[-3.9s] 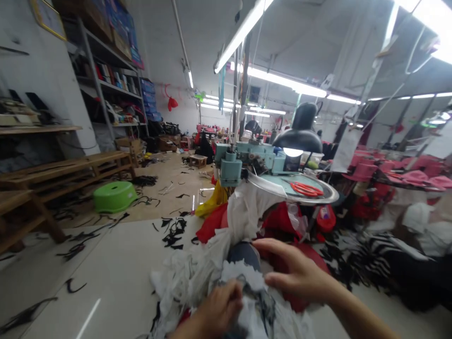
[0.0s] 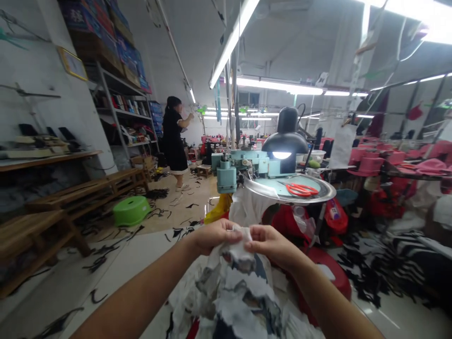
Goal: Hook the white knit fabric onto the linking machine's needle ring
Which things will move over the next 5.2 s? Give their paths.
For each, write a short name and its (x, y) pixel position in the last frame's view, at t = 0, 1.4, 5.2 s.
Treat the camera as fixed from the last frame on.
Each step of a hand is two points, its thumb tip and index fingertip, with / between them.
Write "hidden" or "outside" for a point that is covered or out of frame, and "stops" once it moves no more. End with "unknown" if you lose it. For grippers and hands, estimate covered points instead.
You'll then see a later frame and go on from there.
long white knit strip: (240, 243) (179, 159) hidden
left hand: (239, 240)/(241, 244) (123, 143)/(121, 143) unknown
right hand: (254, 238)/(257, 231) (232, 163)/(232, 166) unknown

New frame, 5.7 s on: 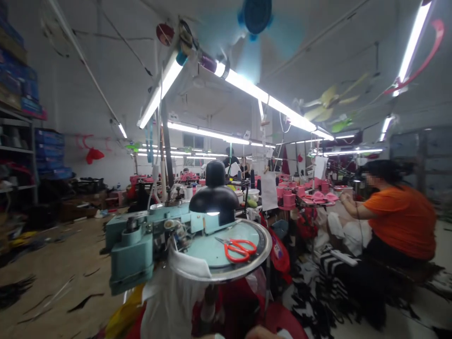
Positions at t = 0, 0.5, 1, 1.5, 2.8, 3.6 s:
long white knit strip: hidden (266, 331) (268, 317) (275, 332) outside outside

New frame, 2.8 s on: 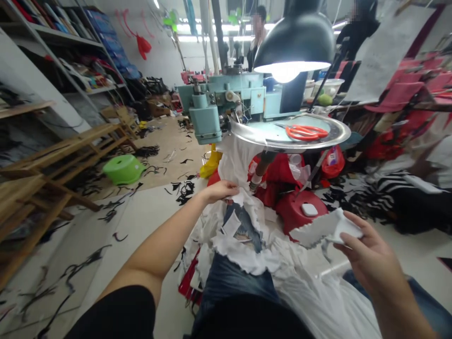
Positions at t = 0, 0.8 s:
long white knit strip: (326, 231) (295, 239)
left hand: (244, 194)/(243, 194) (224, 239)/(219, 241)
right hand: (338, 230)/(343, 213) (302, 236)/(302, 224)

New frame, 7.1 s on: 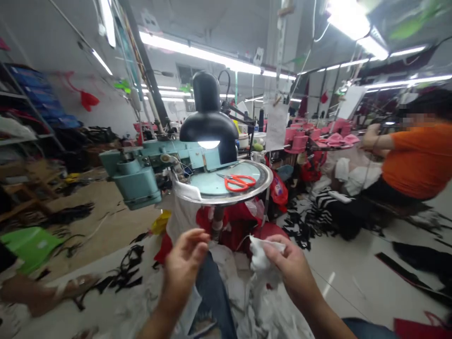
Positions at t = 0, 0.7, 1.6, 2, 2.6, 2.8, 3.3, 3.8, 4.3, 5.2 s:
red-handled scissors: (237, 182) (237, 182) (298, 274) (309, 260) (306, 264) (312, 247) (240, 180) stops
long white knit strip: (263, 262) (218, 242) (233, 252) (256, 256) (254, 254) (244, 242) (215, 232) (248, 253) (232, 245) (212, 240)
left hand: (219, 246)/(218, 231) (219, 223)/(224, 227) (241, 215)/(243, 209) (258, 212)/(257, 206) (259, 213)/(260, 207) (239, 215)/(243, 208) (217, 221)/(213, 206) (232, 230)/(231, 220) (226, 228)/(224, 235) (213, 219)/(216, 229)
right hand: (264, 248)/(263, 252) (240, 168)/(240, 167) (290, 288)/(290, 263) (302, 271)/(303, 254) (303, 276)/(313, 273) (304, 252)/(296, 233) (243, 200)/(242, 197) (245, 233)/(244, 233) (241, 225)/(243, 233) (219, 214)/(223, 224)

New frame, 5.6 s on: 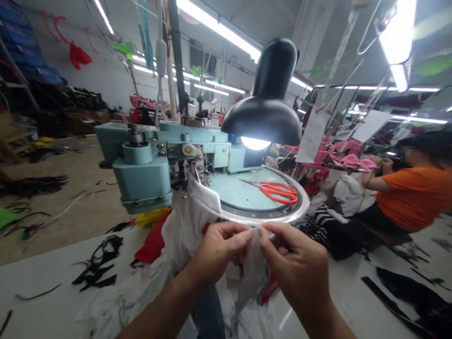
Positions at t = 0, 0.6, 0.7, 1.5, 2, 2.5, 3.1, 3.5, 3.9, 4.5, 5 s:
long white knit strip: (252, 268) (243, 253) (243, 252) (241, 248) (239, 253) (236, 254) (238, 255) (239, 253) (237, 254) (240, 260) (237, 259)
left hand: (256, 234)/(254, 241) (242, 226)/(246, 240) (242, 226)/(245, 239) (243, 227)/(247, 226) (239, 223)/(245, 226) (239, 227)/(246, 226) (247, 214)/(242, 221) (249, 216)/(249, 223) (250, 214)/(248, 222) (257, 228)/(256, 229) (254, 225)/(257, 225)
right hand: (264, 233)/(259, 232) (254, 228)/(253, 232) (255, 231)/(255, 236) (262, 235)/(258, 235) (262, 244)/(259, 243) (258, 240)/(255, 238) (264, 235)/(262, 234) (265, 234)/(262, 232) (266, 233)/(263, 232) (267, 231)/(262, 233) (264, 228)/(259, 234)

